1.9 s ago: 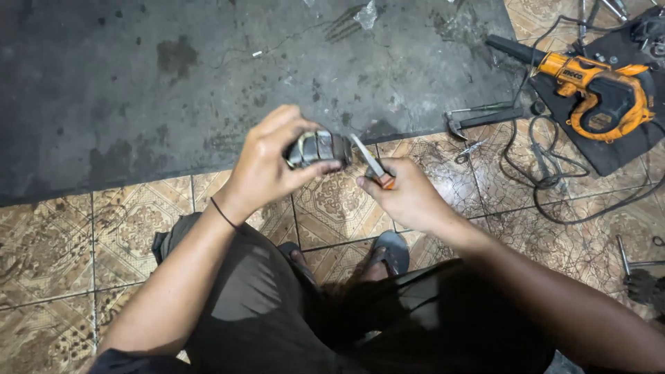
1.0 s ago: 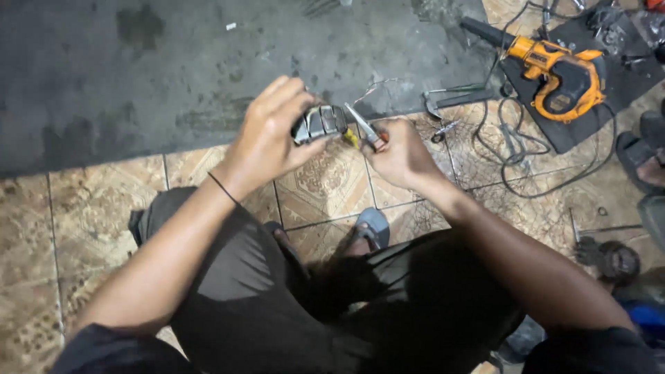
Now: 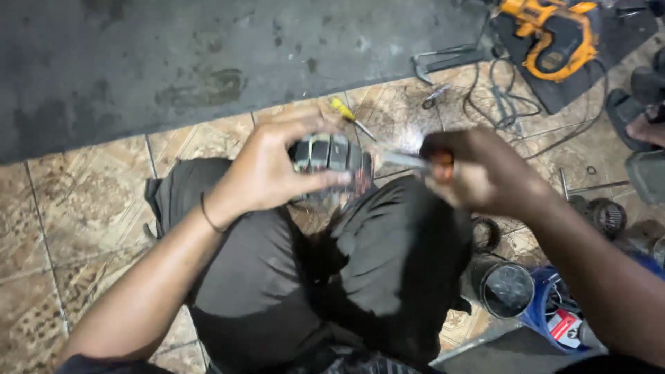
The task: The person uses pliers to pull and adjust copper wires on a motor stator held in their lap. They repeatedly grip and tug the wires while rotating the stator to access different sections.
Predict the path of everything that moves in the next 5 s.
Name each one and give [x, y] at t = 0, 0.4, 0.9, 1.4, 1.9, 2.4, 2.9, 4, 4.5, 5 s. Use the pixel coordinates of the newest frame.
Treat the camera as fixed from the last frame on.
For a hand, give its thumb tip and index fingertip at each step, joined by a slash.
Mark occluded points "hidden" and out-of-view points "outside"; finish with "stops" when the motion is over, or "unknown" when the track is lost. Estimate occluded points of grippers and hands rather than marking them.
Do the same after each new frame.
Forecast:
motor stator with copper windings: [330, 162] [374, 213] [377, 236] [374, 243] [379, 245] [374, 234] [371, 243] [399, 267] stops
orange-handled needle-nose pliers: [428, 163] [447, 213] [449, 255] [482, 252] [504, 270] [513, 214] [568, 145] [447, 202] [447, 201] [429, 206]
left hand: [349, 184]/[347, 137] [371, 224]/[397, 182] [395, 214]/[405, 189] [397, 223]/[398, 200] [397, 209]/[396, 204] [391, 203]/[386, 205] [391, 186]/[411, 169] [480, 228]/[496, 128] [496, 229]/[487, 88] [457, 220]/[433, 95]
right hand: [429, 177]/[426, 176] [454, 232]/[455, 234] [441, 285]/[457, 270] [463, 259]/[477, 254] [499, 294]/[486, 267] [550, 224]/[558, 214] [494, 207]/[474, 200] [496, 202]/[510, 209] unknown

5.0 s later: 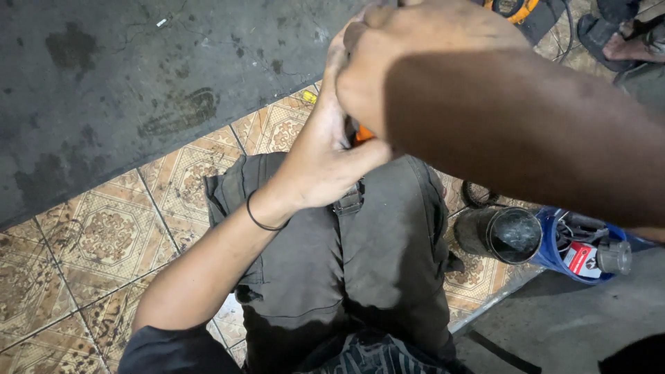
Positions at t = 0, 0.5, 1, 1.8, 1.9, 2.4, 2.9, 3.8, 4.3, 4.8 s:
motor stator with copper windings: [349, 199] [349, 199] [332, 180] [325, 167] [332, 171] [301, 223] [301, 223] [340, 176] [341, 181] [344, 180]
orange-handled needle-nose pliers: [363, 133] [340, 128] [313, 129] [263, 187] [286, 175] [316, 91] [428, 146] [396, 197] [457, 115] [474, 126]
left hand: [395, 143]/[339, 30] [333, 84]/[353, 40] [273, 35]/[268, 69] [242, 137]/[229, 153] [296, 99]/[268, 125] [394, 90]/[381, 82] [451, 189]/[498, 86] [367, 221]/[332, 128] [362, 225]/[337, 133] [361, 229]/[334, 133]
right hand: [334, 56]/[328, 37] [372, 206]/[409, 223] [325, 226]/[315, 127] [323, 232]/[332, 140] [318, 228]/[322, 126] [478, 267]/[463, 182] [322, 165]/[341, 64] [487, 202]/[451, 126] [545, 27]/[517, 40] [493, 134]/[524, 72]

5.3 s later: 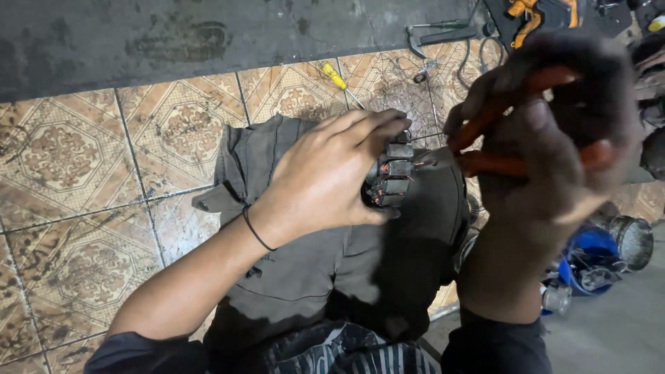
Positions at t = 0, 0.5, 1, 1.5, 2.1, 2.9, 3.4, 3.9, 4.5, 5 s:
orange-handled needle-nose pliers: [465, 152] [472, 156] [441, 138] [566, 99] [620, 180] [454, 150] [433, 150] [439, 108] [531, 134] [615, 207]
left hand: [389, 226]/[394, 120] [395, 228]/[403, 124] [400, 217]/[403, 115] [397, 225]/[403, 126] [390, 226]/[399, 123] [385, 230]/[402, 128] [391, 229]/[404, 125] [398, 222]/[404, 119] [403, 224]/[406, 126] [383, 226]/[415, 120]
right hand: [525, 103]/[535, 62] [638, 68]/[589, 80] [530, 95]/[540, 73] outside/[663, 28] [595, 135]/[577, 108] [550, 47]/[519, 84] [504, 3]/[498, 34] [455, 3]/[457, 44] outside/[644, 64] outside

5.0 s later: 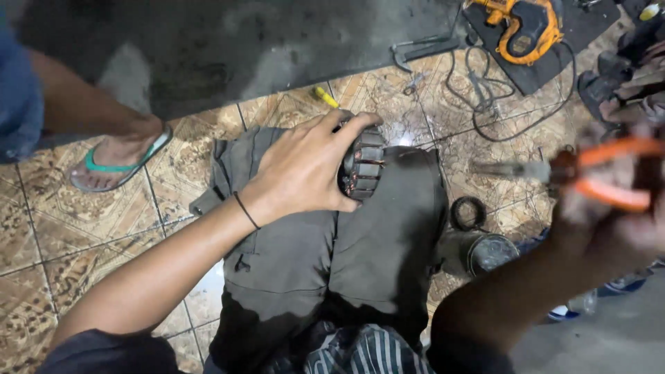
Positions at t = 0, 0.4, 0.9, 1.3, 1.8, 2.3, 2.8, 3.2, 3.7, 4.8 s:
motor stator with copper windings: [363, 162] [384, 160] [347, 235] [333, 225] [335, 230] [332, 251] [278, 280] [252, 294] [255, 296] [264, 288]
orange-handled needle-nose pliers: [561, 170] [487, 229] [488, 247] [481, 235] [456, 269] [387, 274] [342, 279] [305, 281] [313, 277] [332, 268]
left hand: [359, 215]/[372, 116] [380, 216]/[391, 117] [362, 259]/[336, 203] [356, 244]/[317, 199] [359, 253]/[325, 205] [358, 266]/[325, 225] [315, 292]/[264, 254] [286, 308]/[227, 267] [286, 322]/[238, 264] [296, 310]/[255, 261]
right hand: [603, 161]/[647, 138] [559, 226]/[551, 206] [531, 257]/[534, 252] [467, 244]/[486, 242] [449, 278]/[451, 260] [384, 285]/[393, 283] [330, 301]/[333, 282] [292, 297]/[301, 288] [299, 294]/[307, 282] [326, 282]/[326, 268]

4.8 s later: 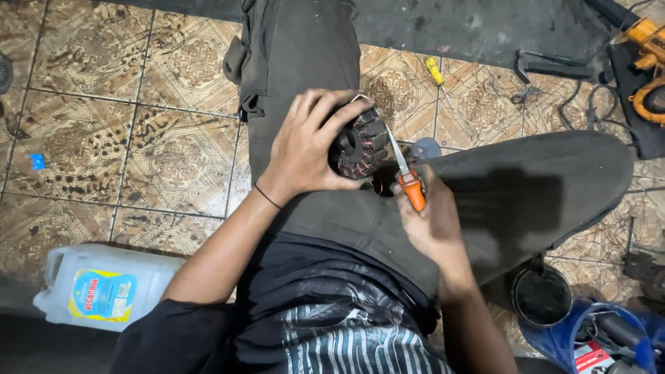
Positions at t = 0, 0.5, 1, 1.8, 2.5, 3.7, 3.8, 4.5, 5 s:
motor stator with copper windings: [357, 140] [381, 144] [457, 144] [568, 147] [562, 148] [579, 156] [584, 154] [570, 148] [583, 160]
orange-handled needle-nose pliers: [407, 179] [428, 184] [520, 205] [587, 211] [586, 208] [562, 212] [567, 212] [541, 212] [557, 220]
left hand: [372, 182]/[368, 103] [387, 203]/[378, 85] [469, 145]/[463, 95] [588, 163]/[569, 122] [569, 162]/[564, 120] [588, 171]/[588, 130] [594, 172]/[592, 128] [589, 165]/[578, 124] [598, 179]/[581, 134]
right hand: [395, 190]/[401, 178] [410, 197]/[417, 183] [504, 215]/[514, 193] [561, 216]/[580, 205] [564, 203]/[576, 200] [546, 205]/[564, 207] [550, 205]/[566, 204] [528, 205]/[554, 203] [531, 234]/[557, 208]

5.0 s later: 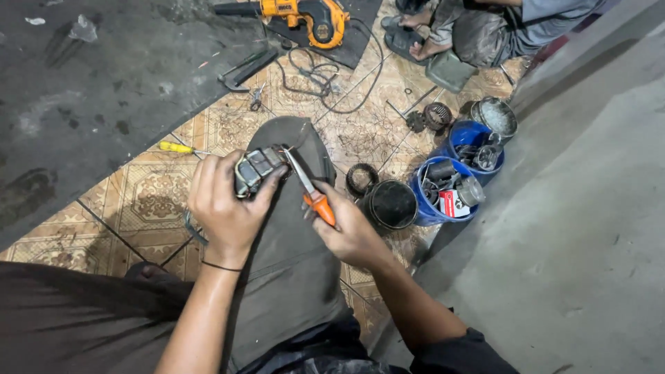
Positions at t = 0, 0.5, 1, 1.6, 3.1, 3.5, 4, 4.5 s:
motor stator with copper windings: [261, 169] [272, 170] [278, 170] [282, 174] [269, 168] [249, 171] [254, 166] [256, 165]
orange-handled needle-nose pliers: [314, 196] [331, 197] [332, 194] [329, 190] [327, 207] [332, 210] [312, 152] [328, 190]
left hand: [280, 172]/[241, 156] [292, 169]/[256, 154] [297, 173]/[263, 156] [302, 175]/[268, 156] [293, 171]/[259, 152] [265, 161]/[230, 144] [270, 162]/[233, 144] [272, 163]/[236, 144]
right hand: [312, 221]/[306, 189] [336, 221]/[318, 178] [334, 214]/[323, 163] [314, 204]/[317, 185] [313, 223]/[316, 207] [321, 222]/[322, 211] [297, 163]/[296, 145] [329, 210]/[313, 177]

